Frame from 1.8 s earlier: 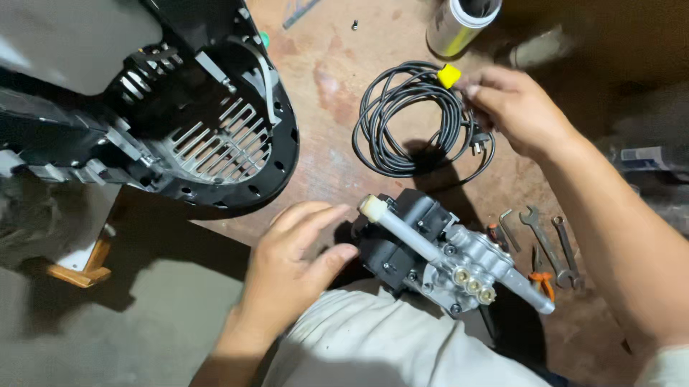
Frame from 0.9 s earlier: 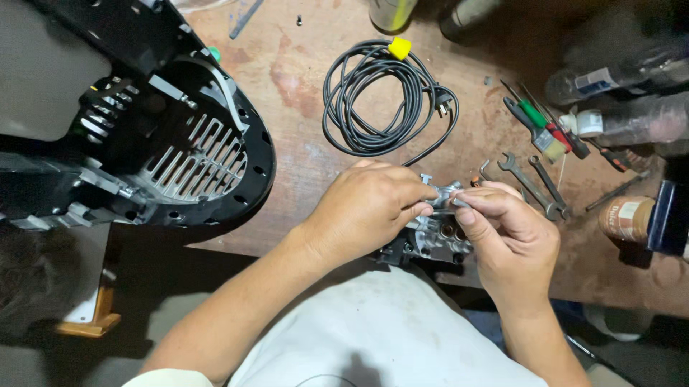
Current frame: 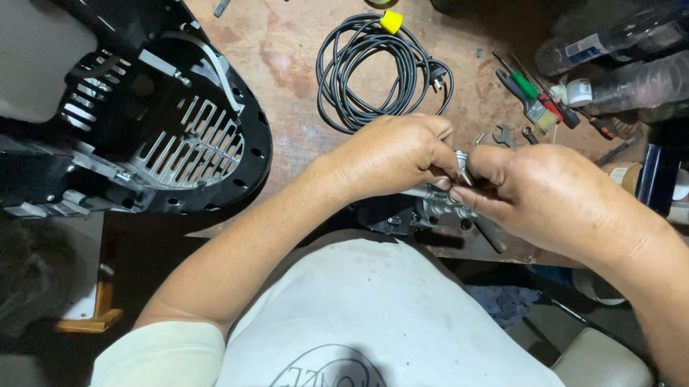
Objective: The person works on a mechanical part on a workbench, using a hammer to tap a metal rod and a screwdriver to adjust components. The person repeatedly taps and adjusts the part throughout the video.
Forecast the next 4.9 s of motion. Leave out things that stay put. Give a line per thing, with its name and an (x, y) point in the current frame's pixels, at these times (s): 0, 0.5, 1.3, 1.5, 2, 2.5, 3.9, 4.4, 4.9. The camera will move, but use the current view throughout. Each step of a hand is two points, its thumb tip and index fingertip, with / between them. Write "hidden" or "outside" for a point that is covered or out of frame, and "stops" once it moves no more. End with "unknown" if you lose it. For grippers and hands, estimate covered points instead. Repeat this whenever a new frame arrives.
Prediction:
metal pump and black motor assembly: (431, 209) (432, 207) (431, 199) (426, 200) (425, 197) (462, 187) (474, 192) (472, 190) (470, 208)
long silver hex key: (463, 172) (444, 168) (476, 153) (486, 161) (467, 170) (450, 179) (455, 188) (460, 181) (450, 179)
left hand: (444, 186)/(450, 182) (451, 188)/(447, 177) (444, 177)/(453, 175) (444, 182)/(468, 159) (444, 171)/(470, 158) (468, 186)/(456, 167) (474, 183)/(449, 176) (468, 180)/(466, 178) (462, 178)/(445, 169)
right hand: (466, 191)/(494, 187) (476, 204)/(460, 168) (510, 168)/(465, 162) (521, 163)/(466, 172) (484, 214)/(467, 205) (525, 159)/(513, 149) (507, 170)/(496, 157) (507, 172)/(495, 157) (479, 180)/(465, 169)

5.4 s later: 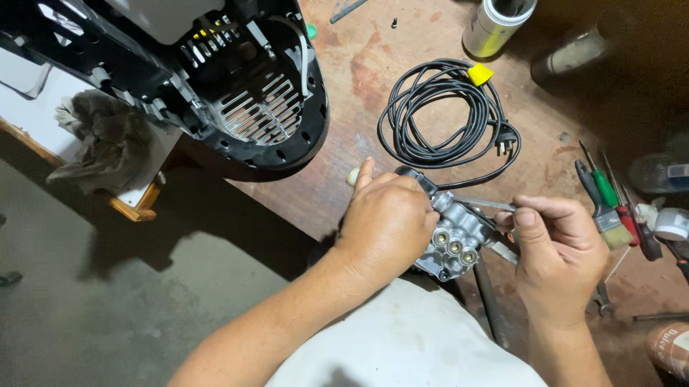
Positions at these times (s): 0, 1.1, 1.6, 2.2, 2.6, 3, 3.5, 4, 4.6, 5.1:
metal pump and black motor assembly: (444, 236) (437, 240) (441, 240) (441, 239) (438, 236) (432, 236) (439, 242) (439, 242) (439, 242) (406, 211)
long silver hex key: (484, 203) (476, 203) (475, 202) (491, 206) (538, 257) hidden hidden hidden (451, 98) (537, 269)
small dark screw: hidden hidden hidden hidden (442, 200) (448, 196) (418, 72) (405, 18) (405, 31) (405, 31)
left hand: (427, 214)/(422, 218) (431, 216)/(429, 212) (436, 217)/(434, 207) (419, 205)/(429, 201) (438, 204)/(439, 199) (443, 196)/(440, 186) (322, 159)/(334, 158) (259, 230)/(267, 231) (320, 158)/(335, 160) (519, 283)/(502, 265)
right hand: (524, 207)/(524, 201) (513, 210)/(512, 205) (513, 210)/(512, 204) (533, 202)/(530, 200) (541, 194)/(545, 193) (450, 222)/(454, 205) (410, 61)/(417, 60) (407, 30)/(420, 30) (480, 60)/(468, 34) (541, 272)/(539, 254)

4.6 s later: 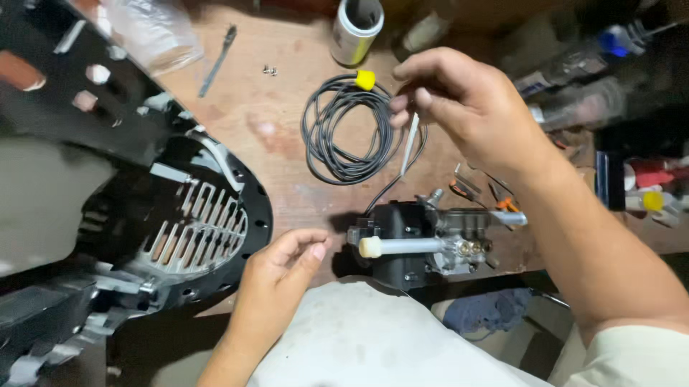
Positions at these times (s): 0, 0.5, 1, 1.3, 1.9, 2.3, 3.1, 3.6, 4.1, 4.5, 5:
metal pump and black motor assembly: (428, 242) (387, 225) (412, 236) (412, 235) (417, 238) (423, 238) (430, 234) (428, 237) (443, 239) (461, 245) (487, 239)
long silver hex key: (410, 142) (664, 235) outside hidden hidden hidden outside outside outside outside outside
left hand: (322, 253)/(330, 242) (543, 246)/(517, 238) (462, 233)/(463, 201) (465, 231)/(466, 202) (466, 228)/(467, 203) (469, 227)/(468, 207) (468, 223)/(469, 204) (469, 226)/(467, 204) (484, 227)/(488, 202) (523, 242)/(531, 221) (559, 249)/(568, 234)
right hand: (415, 102)/(395, 87) (560, 234)/(541, 218) (531, 232)/(515, 225) (527, 244)/(508, 250) (508, 206)/(490, 244) (489, 254)/(489, 233) (531, 245)/(505, 225) (504, 257)/(494, 248) (499, 212)/(478, 209) (488, 240)/(485, 236) (498, 233)/(493, 231)

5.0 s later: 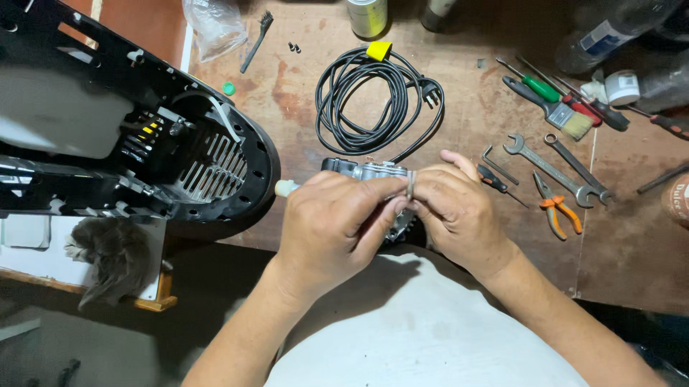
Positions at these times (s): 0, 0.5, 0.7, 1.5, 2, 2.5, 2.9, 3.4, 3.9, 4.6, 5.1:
metal pump and black motor assembly: (385, 199) (386, 207) (384, 206) (381, 209) (357, 185) (390, 190) (395, 190) (396, 192) (385, 192) stops
long silver hex key: (410, 186) (411, 193) (411, 186) (401, 194) (428, 194) (498, 144) (444, 220) stops
orange and black screwdriver: (493, 180) (493, 180) (493, 180) (493, 180) (493, 180) (493, 180) (493, 180) (489, 176) (549, 225) (500, 213) (520, 222)
left hand: (401, 202)/(409, 185) (385, 181)/(392, 166) (382, 177)/(390, 163) (404, 196)/(414, 171) (429, 208)/(434, 180) (405, 200)/(405, 189) (404, 209)/(406, 199) (403, 204)/(402, 195) (410, 212)/(401, 194) (404, 216)/(402, 198) (402, 208)/(401, 195)
right hand: (407, 198)/(402, 195) (401, 197)/(404, 185) (404, 197)/(401, 195) (407, 201)/(398, 184) (418, 200)/(409, 185) (486, 153)/(490, 148) (440, 235)/(451, 232) (486, 193)/(502, 187) (494, 227)/(512, 211) (450, 211)/(455, 203) (465, 218)/(474, 208)

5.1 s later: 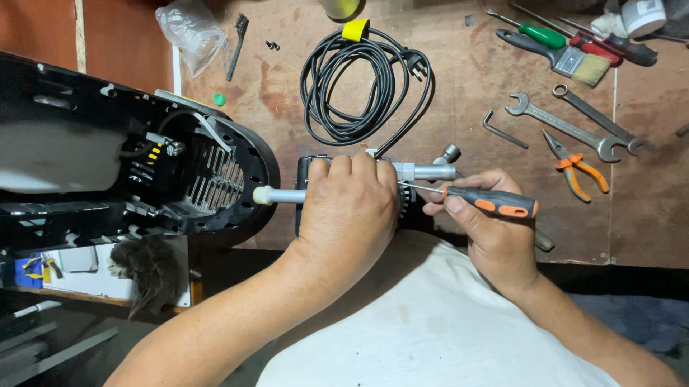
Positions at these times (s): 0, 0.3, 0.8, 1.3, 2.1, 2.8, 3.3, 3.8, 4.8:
metal pump and black motor assembly: (361, 185) (369, 190) (353, 188) (352, 188) (348, 192) (349, 190) (346, 188) (339, 187) (349, 184)
orange and black screwdriver: (484, 201) (447, 208) (373, 192) (378, 190) (335, 207) (368, 199) (313, 224) (298, 208) (365, 206)
left hand: (380, 197)/(376, 184) (360, 190)/(357, 176) (341, 199)/(347, 186) (343, 194)/(348, 184) (322, 187)/(344, 188) (339, 195)/(354, 184) (331, 197)/(352, 188) (345, 204)/(355, 201) (355, 196)/(361, 187)
right hand: (447, 199)/(460, 186) (417, 211)/(434, 191) (424, 199)/(440, 193) (441, 187)/(445, 176) (428, 191)/(438, 186) (449, 186)/(447, 174) (427, 197)/(445, 183) (406, 184)/(422, 174) (431, 196)/(446, 186)

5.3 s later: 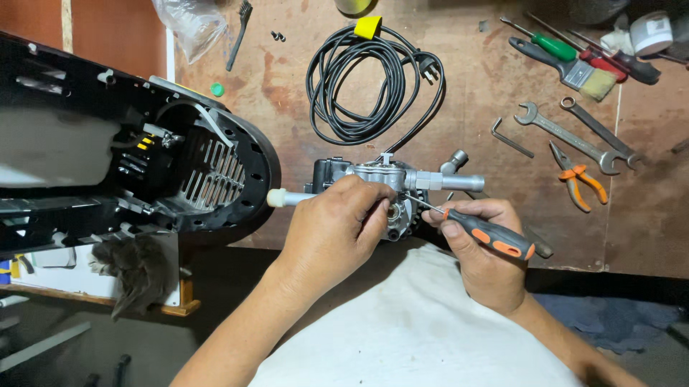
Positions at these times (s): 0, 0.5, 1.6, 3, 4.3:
metal pump and black motor assembly: (377, 191) (381, 190) (369, 196) (390, 203) (271, 234)
orange and black screwdriver: (484, 232) (491, 229) (508, 220) (503, 219) (292, 221)
left hand: (386, 204)/(391, 193) (388, 198)/(394, 186) (360, 197)/(362, 190) (387, 196)/(379, 187) (251, 187)/(284, 132)
right hand: (445, 223)/(460, 208) (462, 222)/(470, 208) (462, 212)/(476, 201) (466, 210)/(481, 197) (276, 225)/(278, 198)

